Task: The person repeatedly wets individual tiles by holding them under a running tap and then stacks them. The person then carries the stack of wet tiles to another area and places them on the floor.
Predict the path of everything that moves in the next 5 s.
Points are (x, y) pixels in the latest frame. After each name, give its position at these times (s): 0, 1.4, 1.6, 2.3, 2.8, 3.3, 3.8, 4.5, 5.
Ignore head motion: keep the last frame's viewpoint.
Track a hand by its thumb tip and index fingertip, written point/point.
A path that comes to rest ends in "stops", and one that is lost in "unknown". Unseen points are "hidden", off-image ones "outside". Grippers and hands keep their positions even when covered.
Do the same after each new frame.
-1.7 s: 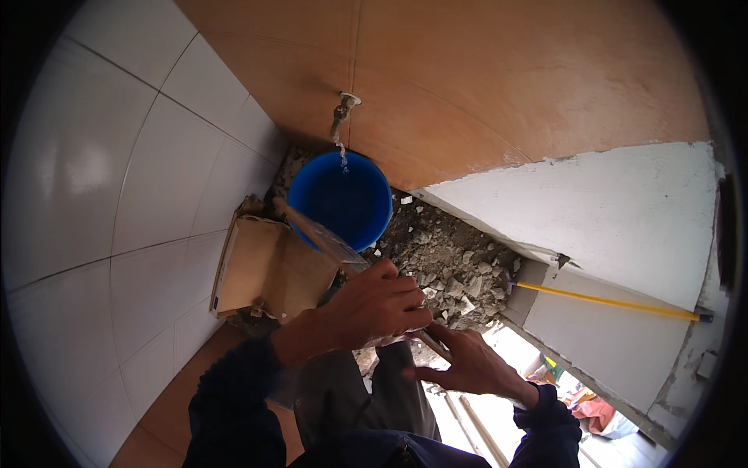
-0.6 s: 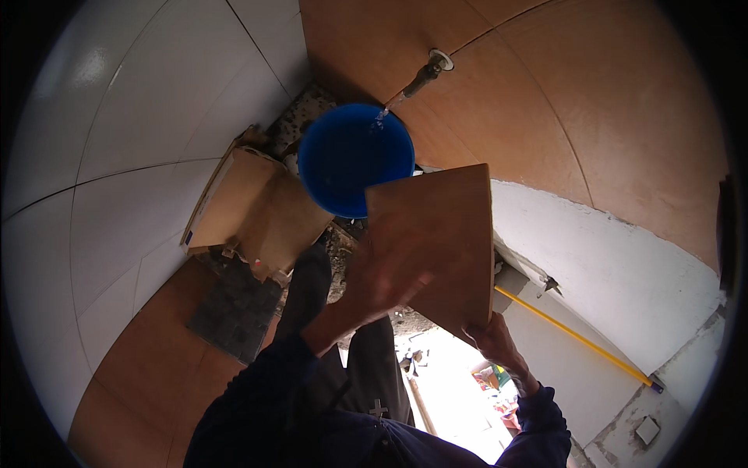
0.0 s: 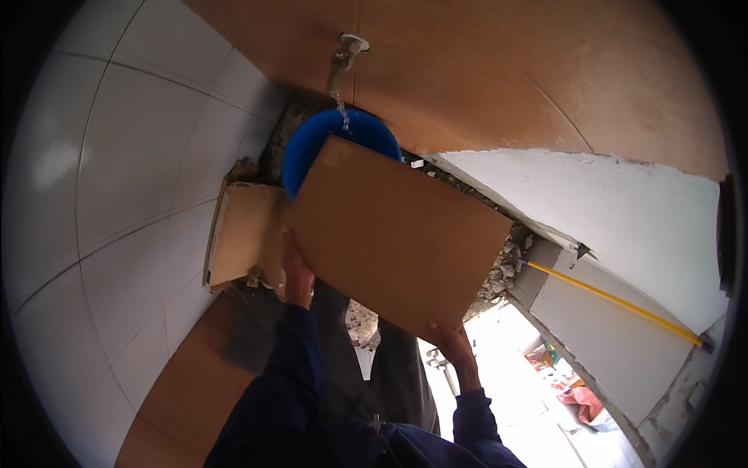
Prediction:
tan tile with dark brick-pattern face: (395, 234) (361, 203) (359, 215) (389, 247) (295, 310) (273, 377) (273, 340) (266, 334) (277, 318)
left hand: (283, 229)/(299, 224) (275, 173)/(277, 175) (270, 176)/(275, 177) (277, 219)/(282, 217) (354, 361)/(301, 335) (277, 395)/(267, 395) (277, 361)/(275, 365) (283, 366)/(271, 370) (256, 245)/(244, 241)
right hand: (435, 323)/(434, 309) (421, 264)/(407, 267) (416, 286)/(407, 282) (427, 337)/(425, 334) (354, 385)/(362, 368) (309, 431)/(310, 412) (430, 289)/(432, 287) (450, 298)/(451, 296) (465, 311)/(466, 312)

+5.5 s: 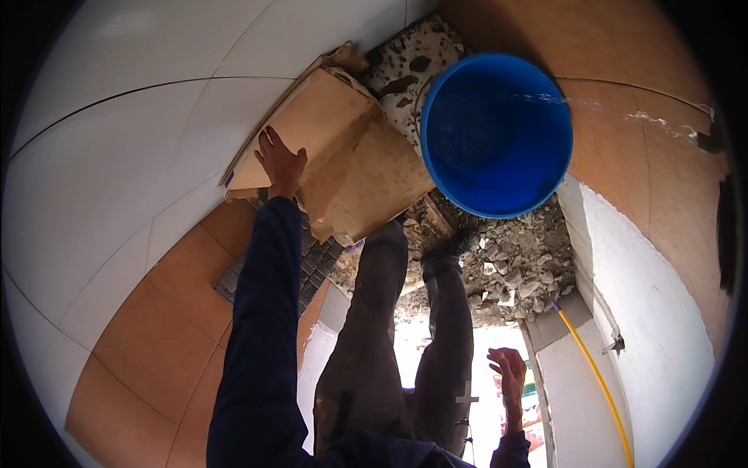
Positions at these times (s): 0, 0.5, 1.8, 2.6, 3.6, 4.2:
tan tile with dark brick-pattern face: hidden (323, 128) (383, 348) (511, 216) (559, 181) (582, 204)
torn cardboard tile box: (331, 152) (332, 155) (328, 191) stops
left hand: (298, 148)/(268, 127) (301, 146)/(288, 145) (298, 327)/(326, 303) (463, 89)/(444, 96) (525, 42)/(497, 52) (551, 51)/(521, 48)
right hand: (502, 353)/(498, 351) (486, 354)/(482, 353) (432, 414)/(428, 380) (557, 276)/(544, 268) (591, 256)/(580, 244) (610, 291)/(599, 273)

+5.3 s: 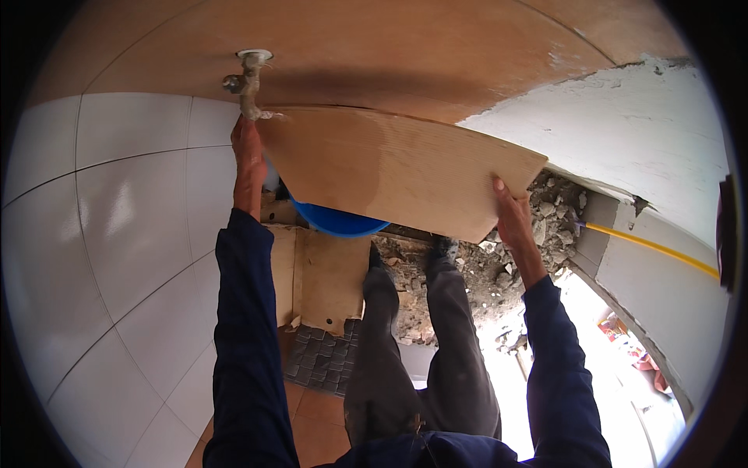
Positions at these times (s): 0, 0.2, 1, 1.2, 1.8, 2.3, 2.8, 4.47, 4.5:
tan tile with dark brick-pattern face: (392, 170) (355, 163) (287, 164) (284, 173) (279, 270) (314, 284) (419, 264) (342, 189) (345, 188)
left hand: (246, 103)/(253, 102) (214, 115)/(228, 117) (158, 158)/(176, 155) (163, 160)/(176, 168) (334, 372)/(273, 324) (218, 339)/(201, 258) (320, 259)/(329, 241) (233, 160)/(248, 168) (236, 157)/(250, 165)
right hand: (497, 181)/(485, 174) (456, 155)/(448, 155) (391, 134)/(393, 130) (409, 158)/(411, 152) (426, 325)/(444, 246) (363, 341)/(364, 295) (477, 447)/(474, 375) (418, 220)/(415, 209) (421, 225)/(418, 212)

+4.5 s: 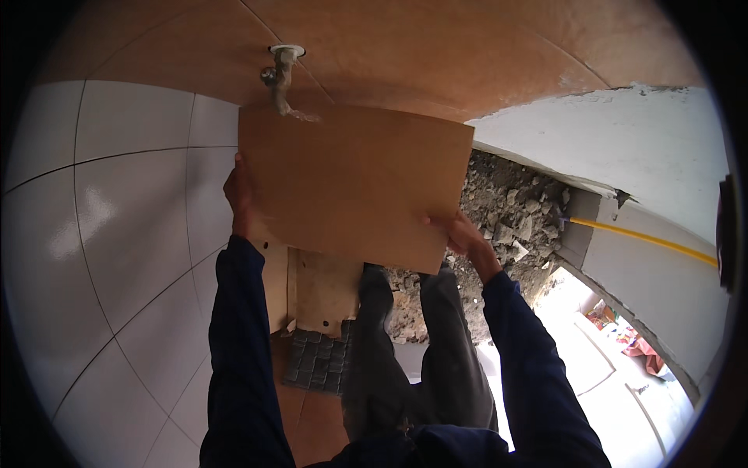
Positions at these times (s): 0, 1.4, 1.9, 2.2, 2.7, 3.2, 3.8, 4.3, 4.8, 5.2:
tan tile with dark brick-pattern face: (351, 185) (402, 161) (386, 142) (361, 139) (334, 144) (357, 203) (305, 297) (293, 271) (302, 247) (286, 240)
left hand: (238, 154)/(250, 163) (256, 117)/(273, 106) (234, 116)/(255, 107) (220, 123)/(236, 117) (189, 155)/(203, 140) (242, 195)/(248, 207) (235, 378)/(230, 358) (253, 349)/(247, 331) (253, 321)/(253, 310) (236, 326)/(239, 310)
right hand: (426, 218)/(421, 207) (473, 210)/(474, 194) (460, 182)/(459, 169) (438, 167)/(436, 154) (410, 164)/(411, 144) (449, 215)/(448, 198) (350, 172)/(351, 189) (314, 100)/(312, 108) (374, 184)/(365, 182) (343, 162)/(337, 162)

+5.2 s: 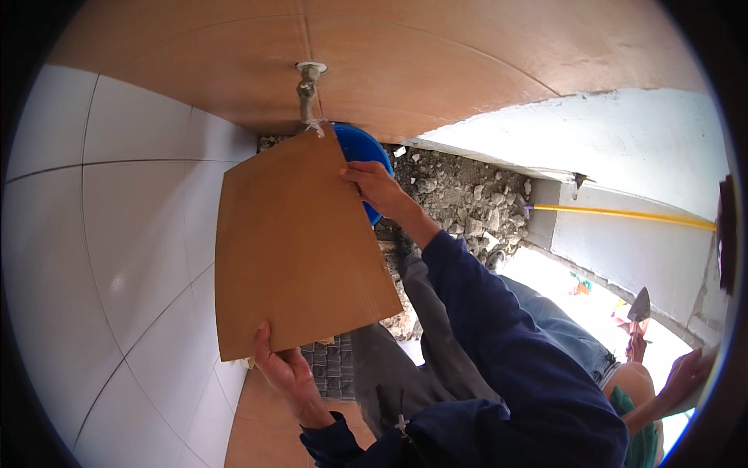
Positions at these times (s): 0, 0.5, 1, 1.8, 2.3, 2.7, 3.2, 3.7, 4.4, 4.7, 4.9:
tan tile with dark brick-pattern face: (298, 243) (317, 237) (312, 251) (255, 299) (253, 335) (275, 387) (318, 425) (331, 437) (281, 428) (278, 434) (270, 423)
metal tap handle: (306, 89) (306, 89) (306, 89) (335, 68) (338, 56) (344, 50) (296, 112) stops
left hand: (258, 329)/(257, 314) (291, 285)/(283, 271) (321, 284)/(325, 293) (307, 335)/(306, 329) (304, 374)/(289, 355) (321, 408)/(317, 400) (361, 430)/(351, 427) (344, 439)/(329, 435) (375, 383)/(375, 378) (355, 377)/(357, 362) (307, 411)/(303, 379)
right hand: (341, 172)/(333, 173) (395, 212)/(388, 216) (393, 140)/(356, 114) (338, 65)/(351, 57) (338, 56)/(352, 52) (333, 52)/(356, 47) (312, 356)/(269, 315) (345, 433)/(330, 436) (292, 453)/(271, 459) (281, 460)/(262, 467) (266, 435)/(252, 436)

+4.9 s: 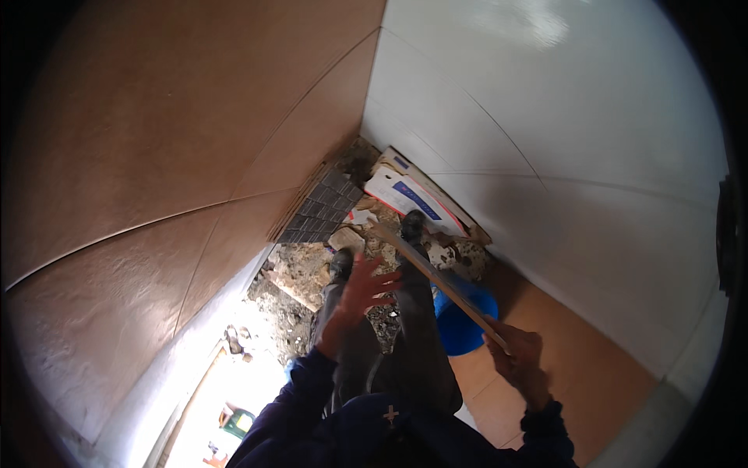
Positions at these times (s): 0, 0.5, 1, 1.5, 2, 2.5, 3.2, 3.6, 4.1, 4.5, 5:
tan tile with dark brick-pattern face: (438, 281) (378, 225) (346, 221) (328, 216) (327, 210) (314, 213) hidden hidden hidden hidden hidden
stack of tan tiles with dark patterned faces: (319, 205) (319, 205) (319, 205) (319, 205) (319, 205) (319, 205) (305, 217) (334, 211) (355, 224) (364, 233) (351, 308)
left hand: (361, 259)/(383, 260) (392, 262)/(382, 242) (346, 252)/(343, 234) (325, 232)/(326, 225) (312, 219)/(309, 215) (263, 271)/(271, 266) (257, 249)/(264, 244) (297, 242)/(299, 241) (315, 255)/(334, 251) (340, 254)/(352, 251) (341, 349)/(358, 340)
right hand: (485, 338)/(490, 319) (383, 319)/(397, 291) (365, 330)/(366, 316) (416, 288)/(414, 286) (395, 273)/(394, 269) (379, 222)/(378, 207) (321, 188)/(320, 159) (355, 174)/(355, 160) (377, 182)/(388, 193) (378, 216)/(388, 211) (354, 295)/(368, 277)

